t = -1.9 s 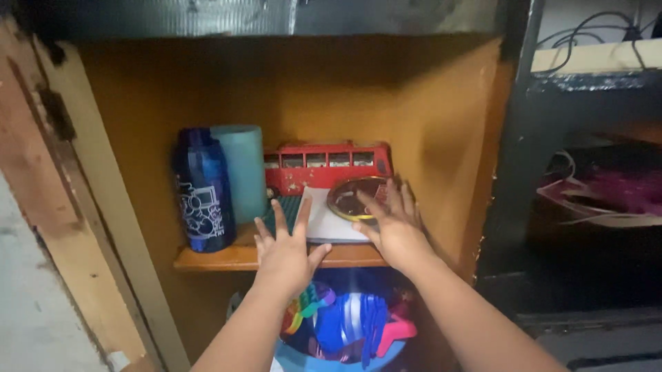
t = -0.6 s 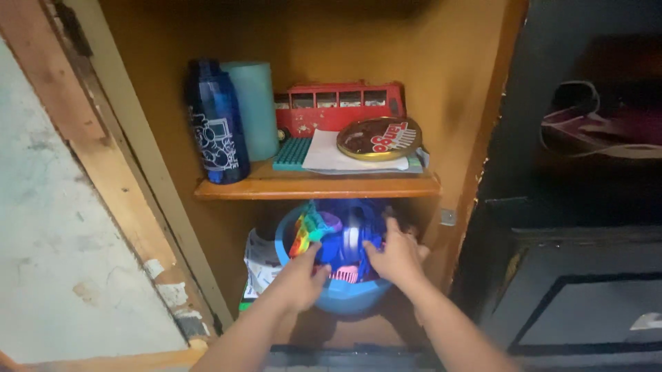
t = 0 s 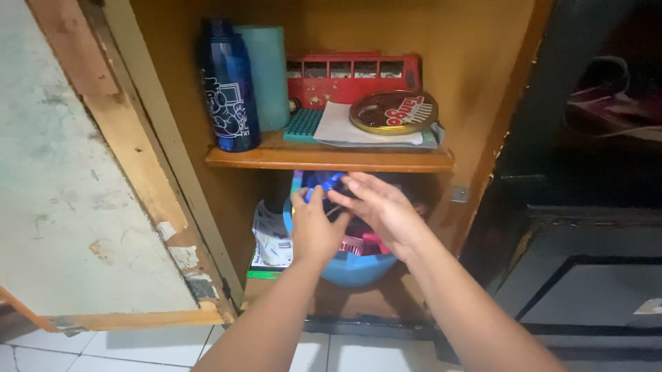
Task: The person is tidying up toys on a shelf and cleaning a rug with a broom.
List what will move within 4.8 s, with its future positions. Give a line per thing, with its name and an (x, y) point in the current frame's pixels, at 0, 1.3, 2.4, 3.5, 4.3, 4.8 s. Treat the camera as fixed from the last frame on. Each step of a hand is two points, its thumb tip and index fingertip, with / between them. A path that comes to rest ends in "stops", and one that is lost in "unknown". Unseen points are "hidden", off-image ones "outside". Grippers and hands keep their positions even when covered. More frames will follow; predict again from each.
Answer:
blue robot mask: (325, 186) (352, 207) (323, 197) (366, 112) (371, 118) (351, 119)
left hand: (351, 213)/(323, 189) (347, 245)/(326, 193) (277, 217)/(275, 159) (295, 103)/(293, 102) (346, 161)/(306, 90) (333, 142)/(317, 97)
right hand: (357, 181)/(349, 173) (369, 240)/(349, 206) (416, 206)/(385, 156) (451, 142)/(476, 67) (387, 162)/(416, 112) (379, 169)/(395, 126)

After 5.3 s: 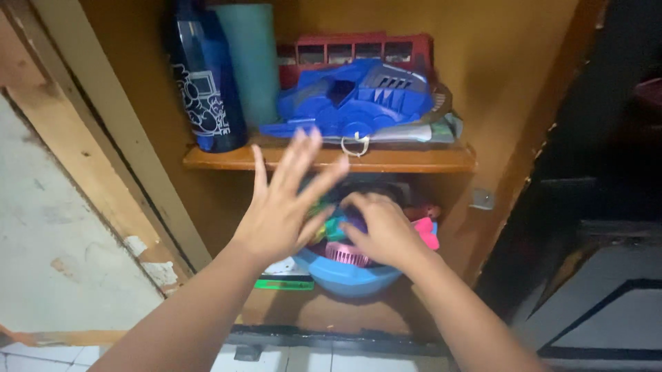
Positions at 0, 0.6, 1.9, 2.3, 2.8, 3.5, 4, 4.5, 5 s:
rainbow butterfly pop-it toy: (333, 225) (325, 188) (414, 42) (387, 41) (395, 36) stops
round black-rimmed clear lid: (378, 193) (378, 193) (378, 193) (378, 193) (378, 193) (372, 191) (357, 156) outside (427, 27)
left hand: (331, 213)/(344, 161) (324, 239)/(300, 161) (391, 161)/(346, 56) (379, 173)/(369, 74) (369, 165)/(370, 86) (356, 200)/(360, 130) (325, 170)/(286, 102) (330, 5)/outside (399, 135)/(378, 1)
right hand: (338, 228)/(343, 214) (360, 162)/(349, 166) (434, 72)/(438, 49) (396, 98)/(424, 49) (395, 131)/(389, 89) (376, 233)/(365, 224) (397, 144)/(386, 132) outside (437, 68)/(440, 56)

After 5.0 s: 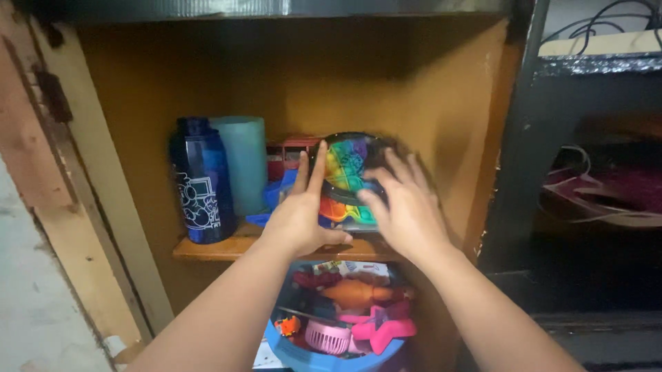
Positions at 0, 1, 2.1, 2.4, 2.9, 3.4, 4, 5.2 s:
round black-rimmed clear lid: (355, 167) (371, 172) (357, 177) stops
blue plastic toy basin: (339, 322) (339, 322) (319, 343) (317, 330) outside outside outside outside
orange rubber chicken: (360, 295) (360, 295) (360, 295) (360, 295) (360, 295) (335, 343) (291, 341) outside
pink star wand: (383, 328) (383, 328) (383, 328) (383, 328) (383, 328) (383, 328) (383, 328) outside
left hand: (348, 241)/(319, 140) (334, 227)/(319, 163) (284, 330)/(253, 296) (277, 346)/(247, 320) (227, 365)/(229, 334) (225, 364)/(223, 329) (223, 368)/(218, 333) (234, 352)/(227, 319)
right hand: (371, 189)/(372, 179) (373, 206)/(385, 174) (356, 342)/(363, 299) (368, 301)/(404, 277) (371, 331)/(379, 294) (368, 312)/(375, 269) (299, 344)/(296, 310) outside

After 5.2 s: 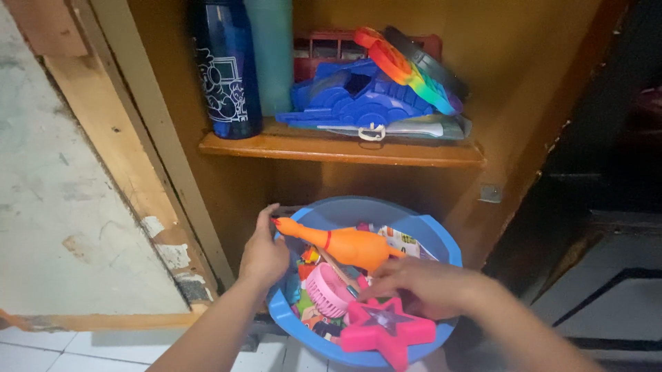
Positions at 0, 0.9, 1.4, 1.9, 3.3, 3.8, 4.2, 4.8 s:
pink star wand: (385, 325) (336, 217) (320, 220) (320, 220) (320, 220) (347, 210) (324, 220) (573, 75)
pink handheld fan: (329, 290) (329, 290) (329, 290) (329, 290) (322, 268) stops
pale cream comb: (336, 269) (336, 269) (344, 245) (350, 225) (385, 306) stops
left hand: (283, 236)/(276, 207) (288, 246)/(247, 194) (282, 244)/(287, 195) (282, 247)/(272, 194) (283, 251)/(268, 191) (285, 246)/(253, 198) (286, 243)/(255, 209) (288, 231)/(262, 215)
right hand: (405, 315)/(362, 308) (360, 229)/(349, 209) (343, 278)/(354, 282) (368, 241)/(356, 228) (339, 287)/(329, 242) (376, 241)/(387, 229) (371, 249)/(363, 237) (378, 366)/(357, 310)

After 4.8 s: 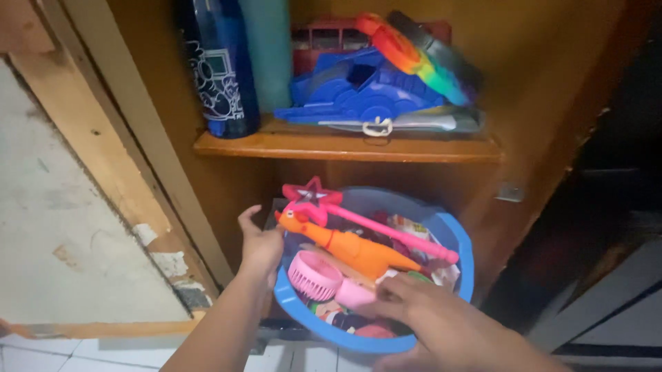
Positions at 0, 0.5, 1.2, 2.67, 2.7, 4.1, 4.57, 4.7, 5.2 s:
blue plastic toy basin: (372, 269) (367, 219) (361, 203) (448, 197) (448, 197) (448, 197) hidden hidden hidden
flat white package with green edge: hidden (280, 222) (273, 213) (311, 147) (311, 147) hidden hidden hidden hidden
cabinet door: (72, 196) (72, 196) (72, 196) outside outside hidden hidden hidden hidden
left hand: (286, 222)/(259, 206) (277, 250)/(264, 220) (279, 261)/(285, 237) unknown
right hand: (380, 364)/(359, 306) (379, 275)/(359, 253) (361, 254)/(351, 241) (478, 25)/outside (481, 36)/outside unknown

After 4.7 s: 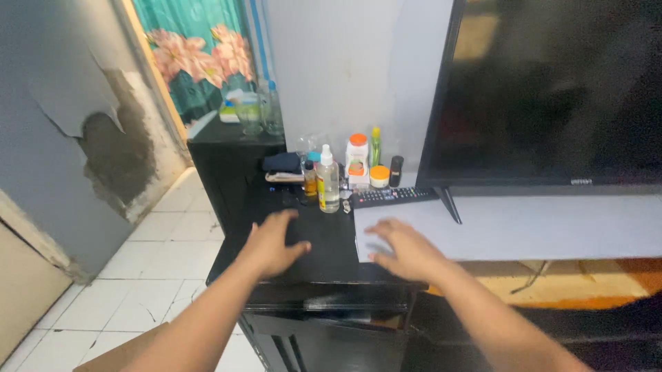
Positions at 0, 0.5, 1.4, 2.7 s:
left hand: (307, 249)/(294, 214) (334, 205)/(321, 168) (333, 208)/(314, 165) (309, 184)/(311, 172)
right hand: (369, 262)/(364, 237) (393, 244)/(386, 217) (383, 236)/(371, 214) (348, 200)/(343, 190)

